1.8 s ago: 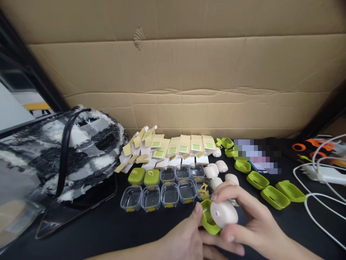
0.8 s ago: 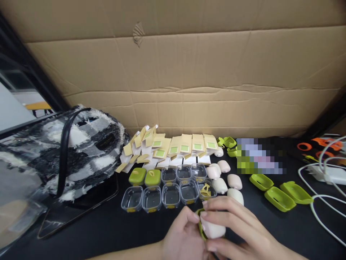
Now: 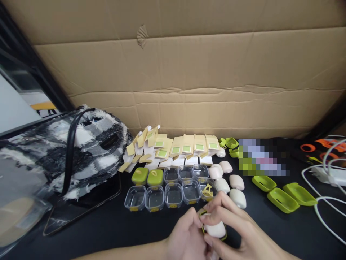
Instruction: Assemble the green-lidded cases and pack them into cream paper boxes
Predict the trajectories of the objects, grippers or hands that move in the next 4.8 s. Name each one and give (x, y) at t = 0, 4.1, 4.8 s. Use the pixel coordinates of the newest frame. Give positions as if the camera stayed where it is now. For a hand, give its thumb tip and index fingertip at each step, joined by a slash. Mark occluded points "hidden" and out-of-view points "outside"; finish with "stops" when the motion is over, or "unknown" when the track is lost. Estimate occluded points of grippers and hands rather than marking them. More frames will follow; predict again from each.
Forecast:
green case lid: (204, 221) (170, 175) (170, 175)
green case lid: (235, 152) (219, 236) (208, 222)
pale pink rounded insert: (216, 172) (215, 172) (219, 230)
left hand: (202, 222)/(214, 232) (227, 248)/(232, 230) (201, 202)/(226, 227)
right hand: (214, 234)/(206, 232) (219, 178)/(211, 168) (218, 248)/(224, 227)

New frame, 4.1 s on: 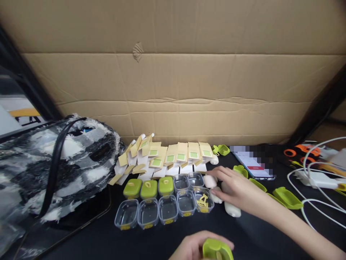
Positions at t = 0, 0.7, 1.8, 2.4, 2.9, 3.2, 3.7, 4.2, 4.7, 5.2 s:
green case lid: (217, 251) (206, 235) (202, 245) (203, 246) (204, 252) (210, 237) (200, 234) (202, 231) (206, 231) (202, 229)
pale pink rounded insert: (210, 181) (218, 240) (209, 237) (211, 243) (211, 249) (201, 238) (202, 247) (202, 241) (207, 242) (202, 233)
left hand: outside/(229, 242) (197, 213)/(223, 240) (197, 228)/(216, 238) (199, 238)/(200, 239) (201, 239)/(207, 247) (196, 215)/(209, 232) (227, 253)/(208, 238) (223, 253)/(207, 233) outside/(211, 218) (209, 236)/(208, 225)
right hand: (214, 186)/(206, 177) outside/(221, 239) (210, 252)/(201, 227) (209, 252)/(201, 240) (208, 253)/(200, 253) (211, 258)/(197, 224) (224, 249)/(207, 254) (225, 248)/(212, 245) outside/(203, 228) (209, 256)/(198, 223)

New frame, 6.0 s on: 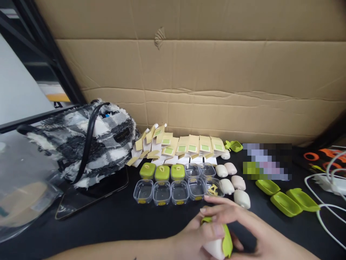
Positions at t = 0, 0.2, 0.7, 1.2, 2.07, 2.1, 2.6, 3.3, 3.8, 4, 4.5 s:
green case lid: (224, 237) (229, 191) (195, 166) (193, 167) stops
pale pink rounded insert: (214, 246) (216, 191) hidden hidden hidden hidden hidden hidden hidden hidden hidden
green case lid: (251, 170) (251, 170) (251, 170) (251, 170) (251, 170) (251, 170) (252, 166) (229, 238) (233, 232) (237, 236) (241, 241)
pale pink rounded insert: (230, 168) (230, 168) (230, 168) (230, 168) (230, 168) (230, 168) (230, 168) (230, 168) (247, 163) (249, 169) (254, 178)
left hand: (221, 228)/(232, 231) (217, 242)/(232, 230) (226, 238)/(232, 238) (229, 246)/(234, 242) (229, 244)/(233, 242) (229, 244)/(232, 241) (231, 245)/(232, 242) (221, 231)/(225, 223) (219, 213)/(223, 224) (228, 225)/(224, 228) (235, 240)/(224, 231)
right hand: outside/(211, 227) (219, 202)/(214, 180) (188, 177)/(184, 161) (186, 178)/(183, 162) (231, 163)/(224, 164) (235, 165)/(227, 165) (242, 165)/(244, 160) (233, 170)/(224, 161) (247, 160)/(243, 156) (244, 163)/(233, 169) (213, 187)/(216, 193)

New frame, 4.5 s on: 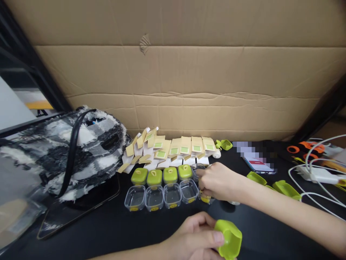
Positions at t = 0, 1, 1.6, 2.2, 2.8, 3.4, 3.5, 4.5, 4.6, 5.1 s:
green case lid: (228, 239) (214, 200) (211, 200) (213, 199) (210, 199) (209, 201) (210, 200) (210, 201) (210, 202) (212, 206)
pale pink rounded insert: (239, 176) (252, 203) (235, 210) (233, 217) (227, 218) (232, 219) (240, 223) hidden hidden (234, 213)
small yellow pull loop: hidden (226, 196) (211, 199) hidden hidden hidden hidden hidden hidden hidden
left hand: (223, 238)/(215, 230) (209, 196)/(209, 201) (210, 203)/(209, 204) (215, 208)/(209, 205) (212, 210)/(210, 207) (215, 215)/(211, 201) (214, 214)/(210, 196) (211, 211)/(211, 194) (210, 210)/(210, 193) (210, 214)/(210, 194)
right hand: (204, 187)/(208, 193) (227, 198)/(222, 195) (218, 201)/(212, 205) (217, 203)/(216, 211) (214, 205)/(211, 212) (216, 206)/(211, 215) (218, 208)/(208, 210) (224, 206)/(210, 210) (223, 206)/(209, 209) (216, 203)/(213, 196)

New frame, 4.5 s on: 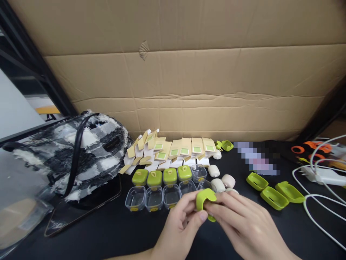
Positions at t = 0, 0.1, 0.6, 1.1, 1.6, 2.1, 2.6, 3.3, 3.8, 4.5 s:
green case lid: (206, 201) (206, 202) (208, 206) (214, 213) (201, 210) (203, 218) (207, 204) (205, 221) (197, 222) (199, 231)
pale pink rounded insert: hidden hidden (231, 214) (238, 217) (239, 223) (238, 232) (234, 206) (220, 215) (207, 221) (207, 230)
small yellow pull loop: hidden hidden hidden hidden hidden hidden (206, 199) (205, 221) hidden hidden
left hand: (208, 211)/(209, 195) (207, 210)/(208, 194) (207, 215)/(208, 195) (214, 232)/(210, 195) (204, 202)/(206, 196) (208, 210)/(211, 205) (208, 211)/(207, 189) (200, 211)/(218, 221) (199, 216)/(206, 223) (198, 223)/(206, 225)
right hand: (220, 207)/(207, 211) (220, 207)/(206, 210) (214, 204)/(210, 197) (218, 206)/(221, 208) (214, 221)/(214, 213) (215, 232)/(212, 212) (230, 205)/(219, 185) (214, 225)/(209, 199) (202, 232)/(196, 212) (200, 240)/(194, 227)

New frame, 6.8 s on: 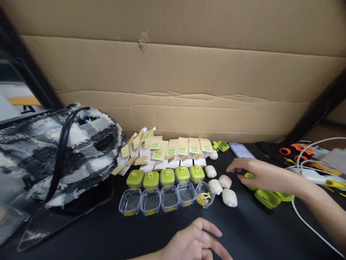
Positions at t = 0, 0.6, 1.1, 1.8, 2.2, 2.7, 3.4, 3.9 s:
green case lid: (250, 181) (242, 176) (221, 244) (211, 199) (205, 193) (206, 195) (205, 196) (211, 205)
small yellow pull loop: hidden hidden (204, 197) (219, 175) (207, 193) hidden hidden hidden
left hand: (207, 240)/(218, 236) (210, 232)/(220, 229) (213, 233)/(221, 232) (209, 201)/(215, 196) (206, 199)/(209, 185) (209, 204)/(208, 186) (207, 201)/(207, 185) (209, 209)/(209, 188)
right hand: (239, 175)/(226, 172) (240, 187)/(234, 170) (207, 194)/(209, 199) (217, 181)/(212, 173) (214, 198)/(209, 198) (211, 203)/(207, 206) (210, 199)/(205, 201) (213, 197)/(218, 198)

